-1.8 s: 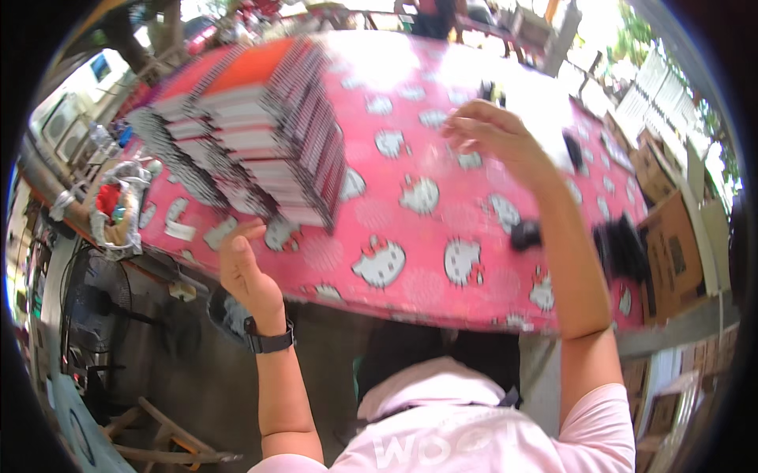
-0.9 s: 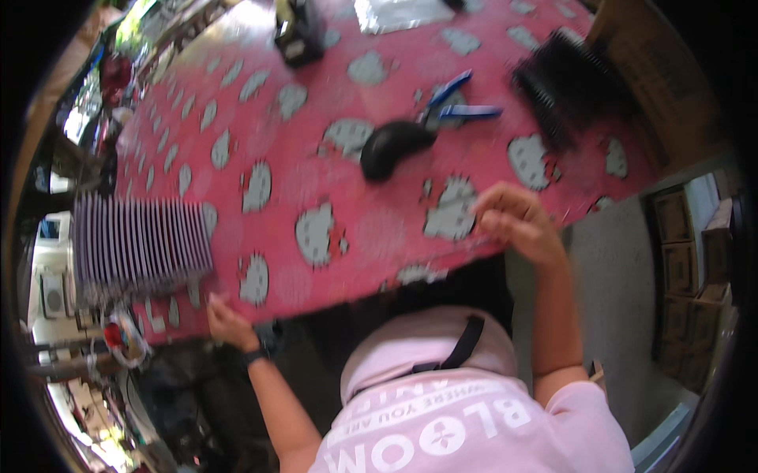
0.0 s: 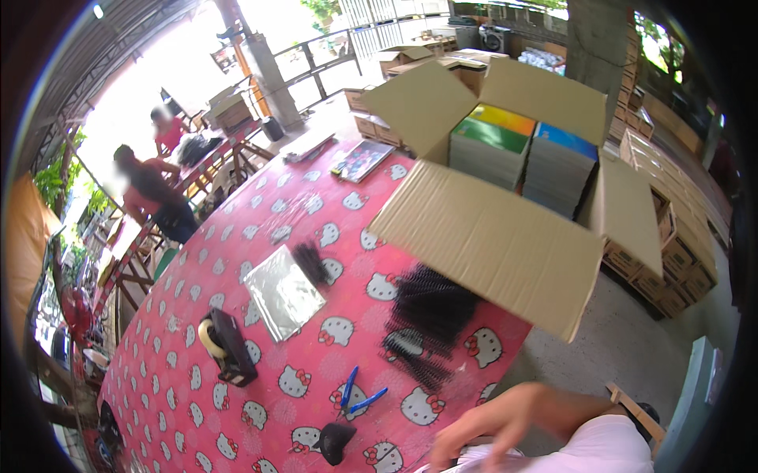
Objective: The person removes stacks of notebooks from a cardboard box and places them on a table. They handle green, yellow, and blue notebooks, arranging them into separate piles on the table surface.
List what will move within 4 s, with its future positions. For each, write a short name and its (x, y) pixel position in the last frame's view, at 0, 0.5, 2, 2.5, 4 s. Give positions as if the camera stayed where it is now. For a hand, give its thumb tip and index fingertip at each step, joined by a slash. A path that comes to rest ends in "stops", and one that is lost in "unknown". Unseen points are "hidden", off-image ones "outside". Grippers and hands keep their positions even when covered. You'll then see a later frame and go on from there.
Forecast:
stack of green notebooks: (489, 143) (489, 143) (459, 147) (477, 135) (241, 403)
left hand: outside (423, 148)/(414, 135) (431, 134)/(431, 137) (461, 126)/(459, 122) (265, 440)/(238, 442)
right hand: outside (535, 165)/(526, 167) (492, 138)/(473, 153) (493, 146)/(479, 139) (255, 399)/(228, 379)

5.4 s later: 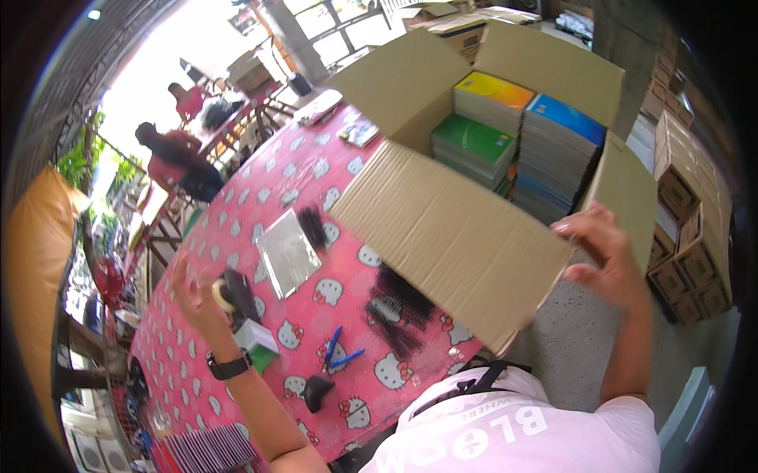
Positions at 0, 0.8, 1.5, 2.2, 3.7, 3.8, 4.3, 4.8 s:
stack of green notebooks: (473, 147) (460, 155) (467, 147) (468, 140) (266, 363) (265, 362) (282, 356) (316, 342)
left hand: (204, 270)/(184, 258) (463, 132)/(442, 155) (469, 131)/(453, 152) (470, 117)/(456, 141) (278, 383)/(246, 350) (279, 384)/(246, 351) (261, 216)/(288, 182) (464, 145)/(423, 164)
right hand: (565, 279)/(566, 232) (554, 283)/(556, 270) (559, 277)/(556, 271) (564, 270)/(558, 269) (608, 231)/(601, 204) (605, 233)/(601, 206) (571, 245)/(570, 229) (555, 277)/(556, 259)

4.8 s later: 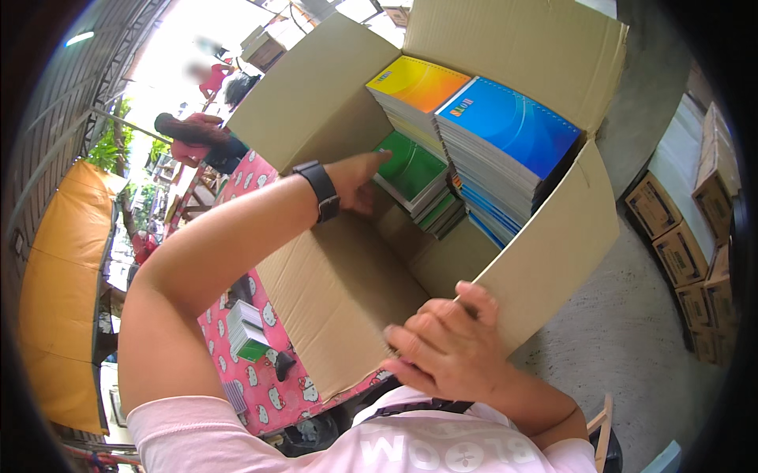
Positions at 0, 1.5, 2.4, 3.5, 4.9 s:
stack of green notebooks: (410, 170) (406, 167) (406, 168) (406, 179) (369, 149)
left hand: (395, 151)/(367, 168) (404, 161)/(400, 160) (401, 156)/(405, 174) (407, 165)/(401, 178) (365, 141)/(373, 137)
right hand: (391, 359)/(405, 337) (404, 362)/(404, 344) (408, 359)/(401, 340) (408, 362)/(398, 341) (409, 353)/(398, 332)

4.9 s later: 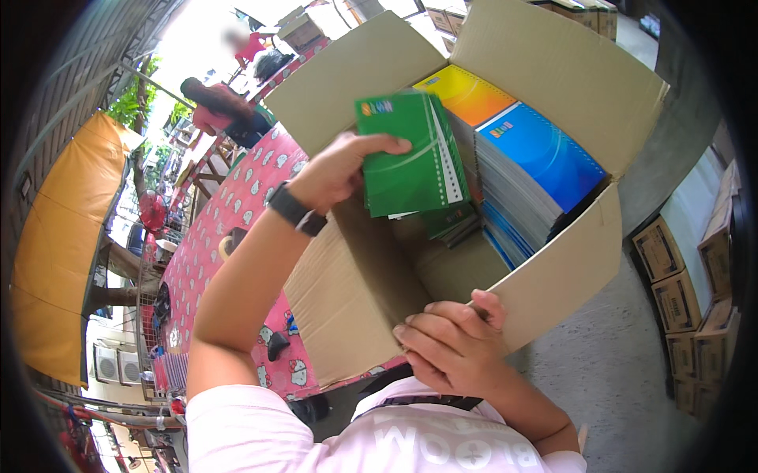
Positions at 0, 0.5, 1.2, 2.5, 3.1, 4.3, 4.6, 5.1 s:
stack of green notebooks: (410, 154) (207, 302) (242, 342) (261, 354) (262, 355) (257, 348) (258, 356) (263, 352)
left hand: (404, 144)/(410, 140) (180, 325)/(187, 294) (236, 346)/(240, 333) (254, 362)/(265, 351) (256, 368)/(269, 356) (254, 363)/(265, 348) (254, 365)/(265, 351) (260, 366)/(270, 352)
right hand: (414, 353)/(408, 331) (440, 351)/(452, 316) (260, 399)/(260, 379) (253, 343)/(262, 335) (254, 339)/(261, 334) (249, 339)/(254, 332) (250, 337)/(258, 336) (252, 323)/(258, 329)

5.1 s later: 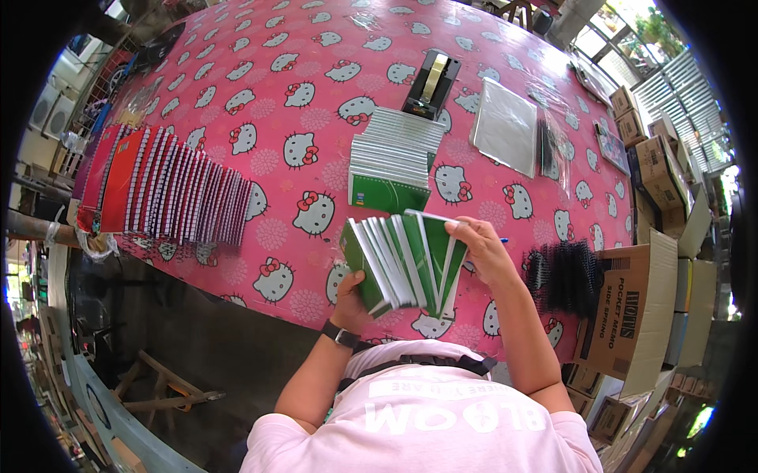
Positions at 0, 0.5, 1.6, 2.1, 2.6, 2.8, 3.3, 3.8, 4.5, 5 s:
stack of green notebooks: (403, 263) (378, 208) (384, 239) (375, 239) (372, 213) (376, 211) (386, 213) (377, 210) (364, 206) (364, 206)
stack of green notebooks: hidden hidden hidden hidden hidden hidden hidden (684, 324) (616, 281) (609, 270)
rounded black object: (436, 265) (436, 265) (436, 265) (436, 265) (410, 279) (410, 283) (500, 249) stops
left hand: (361, 272)/(379, 253) (387, 217)/(369, 202) (380, 295)/(355, 261) (365, 276)/(329, 226) (360, 246)/(330, 196) (370, 244)/(388, 192) (380, 251)/(395, 182) (682, 296)/(693, 289) (626, 277)/(614, 256) (622, 257)/(585, 256)
right hand: (451, 222)/(440, 230) (538, 224)/(528, 218) (415, 250)/(417, 237) (414, 241)/(446, 201) (403, 269)/(431, 215) (407, 299)/(415, 258) (507, 290)/(524, 248) (662, 373)/(659, 376) (652, 379)/(651, 378) (650, 378)/(649, 376)

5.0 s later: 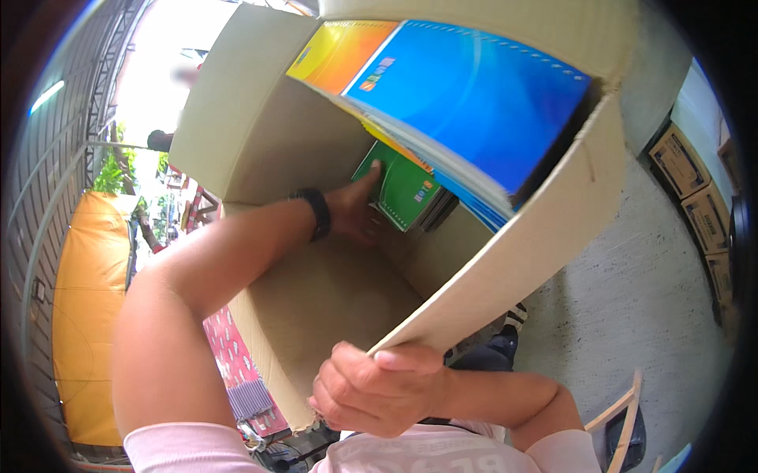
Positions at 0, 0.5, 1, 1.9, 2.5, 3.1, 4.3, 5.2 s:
stack of green notebooks: (402, 187) (398, 189) (399, 181) (198, 188) (267, 378) (284, 381) (277, 417) (282, 399)
small stack of green notebooks: hidden hidden hidden (324, 252) hidden hidden (281, 375) (265, 375)
left hand: (378, 165)/(388, 207) (372, 149)/(407, 169) (388, 152)/(398, 170) (179, 156)/(200, 145) (270, 381)/(277, 360) (279, 404)/(282, 386) (272, 434)/(271, 417) (272, 407)/(281, 395)
right hand: (330, 392)/(336, 387) (351, 401)/(337, 391) (363, 405)/(341, 392) (362, 400)/(346, 389) (449, 177)/(466, 146) (569, 47)/(556, 19) (286, 372)/(265, 366) (278, 400)/(281, 379)

